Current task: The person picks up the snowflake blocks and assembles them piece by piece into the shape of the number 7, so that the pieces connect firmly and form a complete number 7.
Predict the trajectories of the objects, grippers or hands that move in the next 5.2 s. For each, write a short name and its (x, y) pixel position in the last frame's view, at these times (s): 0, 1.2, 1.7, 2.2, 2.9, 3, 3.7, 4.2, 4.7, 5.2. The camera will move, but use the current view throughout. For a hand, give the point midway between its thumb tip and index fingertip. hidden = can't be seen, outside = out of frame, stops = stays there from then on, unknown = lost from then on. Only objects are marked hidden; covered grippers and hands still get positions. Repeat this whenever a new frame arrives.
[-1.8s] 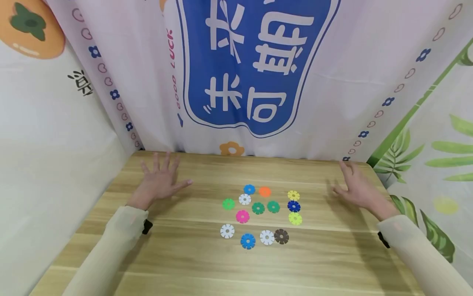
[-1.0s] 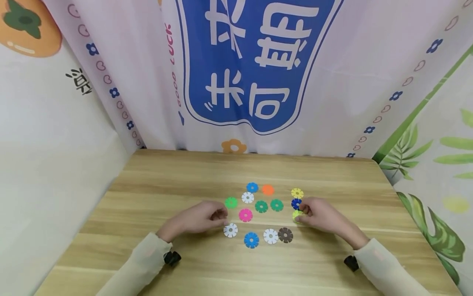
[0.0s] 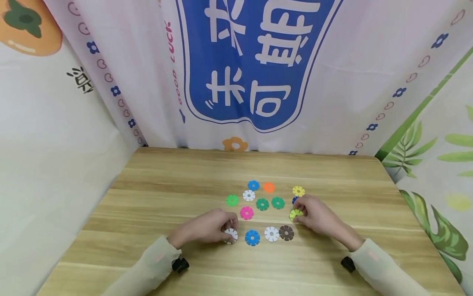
white snowflake block: (231, 236) (251, 211) (255, 214) (256, 216) (254, 218) (254, 218) (255, 219) (256, 223) (251, 225) (252, 226)
lime yellow snowflake block: (296, 215) (277, 206) (269, 211) (268, 213) (265, 215) (265, 216) (263, 217) (267, 221) (262, 223) (262, 224)
left hand: (229, 235) (242, 209) (247, 211) (248, 214) (246, 216) (246, 217) (248, 218) (248, 223) (244, 223) (245, 224)
right hand: (286, 216) (272, 209) (267, 212) (265, 215) (262, 218) (262, 219) (261, 220) (265, 223) (276, 234) (277, 234)

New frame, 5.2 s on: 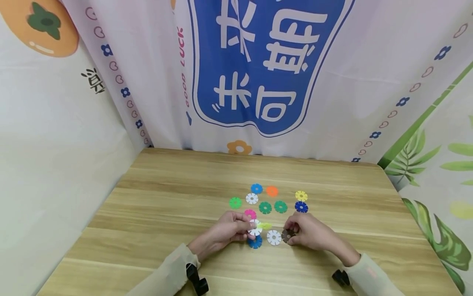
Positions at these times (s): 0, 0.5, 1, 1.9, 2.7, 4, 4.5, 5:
white snowflake block: (255, 228) (256, 226) (256, 224) (258, 221) (252, 223) (253, 225) (252, 218) (252, 219)
lime yellow snowflake block: (265, 226) (266, 224) (267, 223) (267, 219) (262, 221) (263, 223) (262, 217) (262, 217)
brown snowflake block: (287, 236) (285, 238) (281, 223) (279, 219) (273, 222) (272, 223) (273, 217) (273, 218)
left hand: (248, 226) (249, 224) (249, 223) (252, 219) (247, 221) (247, 220) stops
right hand: (280, 237) (278, 238) (276, 221) (276, 218) (270, 222) (269, 222) (277, 211) (296, 201)

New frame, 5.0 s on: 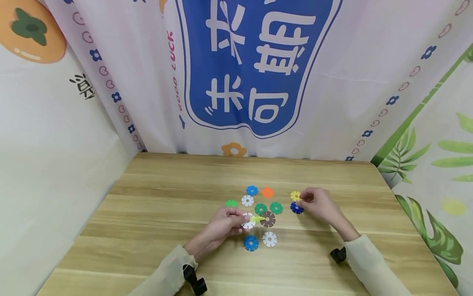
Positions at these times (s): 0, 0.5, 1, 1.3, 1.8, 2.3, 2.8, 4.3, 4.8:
dark blue snowflake block: (297, 208) (295, 206) (297, 210) (294, 216) (286, 216) (283, 213) (280, 216) (277, 218) (274, 220)
right hand: (291, 202) (288, 208) (289, 210) (287, 216) (283, 214) (280, 213) (278, 216) (275, 221) (273, 222)

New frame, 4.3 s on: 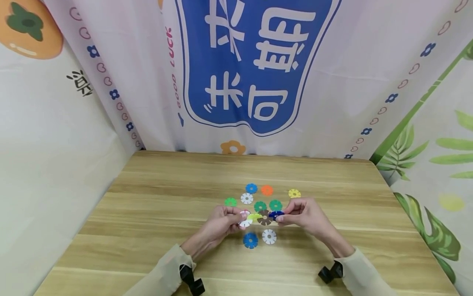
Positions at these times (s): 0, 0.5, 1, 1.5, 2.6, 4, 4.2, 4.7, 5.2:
white snowflake block: (245, 220) (243, 220) (244, 219) (242, 215) (236, 216) stops
lime yellow snowflake block: (254, 217) (253, 218) (253, 217) (252, 214) (246, 216) stops
brown snowflake block: (265, 218) (263, 218) (264, 218) (262, 216) (255, 216) stops
dark blue snowflake block: (276, 215) (274, 217) (274, 215) (272, 215) (266, 215) stops
yellow snowflake block: (294, 193) (294, 193) (294, 193) (294, 193) (293, 194) (285, 206) (283, 208) (280, 212) (279, 215)
left hand: (240, 217) (239, 217) (239, 219) (236, 215) (231, 215) stops
right hand: (274, 219) (272, 220) (272, 220) (271, 219) (287, 195) (282, 205) (280, 208) (277, 212) (275, 213)

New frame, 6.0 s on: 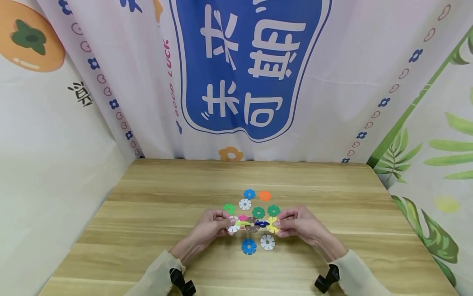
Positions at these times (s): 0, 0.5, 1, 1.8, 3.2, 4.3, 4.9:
white snowflake block: (233, 224) (233, 225) (235, 227) (235, 220) (236, 221) (233, 255) (236, 264)
lime yellow snowflake block: (242, 224) (242, 224) (244, 225) (245, 219) (245, 220) (241, 245) (241, 249)
brown snowflake block: (252, 224) (252, 225) (254, 225) (253, 220) (255, 220) (247, 237) (245, 239)
dark blue snowflake block: (262, 224) (262, 224) (263, 223) (263, 219) (264, 219) (254, 229) (248, 229)
yellow snowflake block: (273, 224) (273, 225) (274, 223) (274, 220) (275, 220) (261, 221) (253, 220)
left hand: (228, 223) (229, 223) (230, 225) (229, 216) (230, 218) (249, 223) (244, 224)
right hand: (269, 224) (270, 224) (270, 221) (271, 219) (270, 219) (255, 217) (252, 203)

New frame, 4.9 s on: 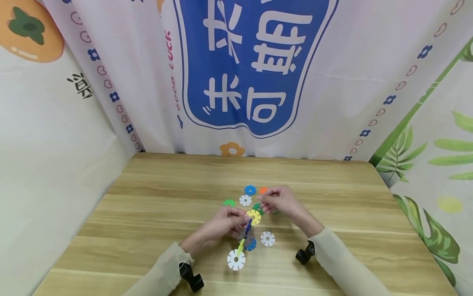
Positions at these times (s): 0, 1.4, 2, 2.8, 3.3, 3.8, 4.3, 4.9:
white snowflake block: (236, 260) (232, 251) (236, 251) (237, 252) (239, 253) (237, 257) (241, 256) (241, 254)
lime yellow snowflake block: (241, 246) (236, 238) (239, 236) (239, 238) (241, 239) (238, 243) (243, 242) (242, 240)
brown snowflake block: (245, 236) (239, 229) (240, 228) (241, 229) (242, 231) (240, 233) (243, 232) (243, 231)
dark blue snowflake block: (248, 226) (242, 217) stops
yellow snowflake block: (253, 217) (245, 208) stops
orange snowflake block: (263, 191) (264, 194) (264, 203) (258, 210) (255, 211) stops
left hand: (244, 221) (236, 213) stops
right hand: (253, 200) (258, 195) (256, 201) (255, 211) (251, 213) (250, 216) (251, 216) (259, 207)

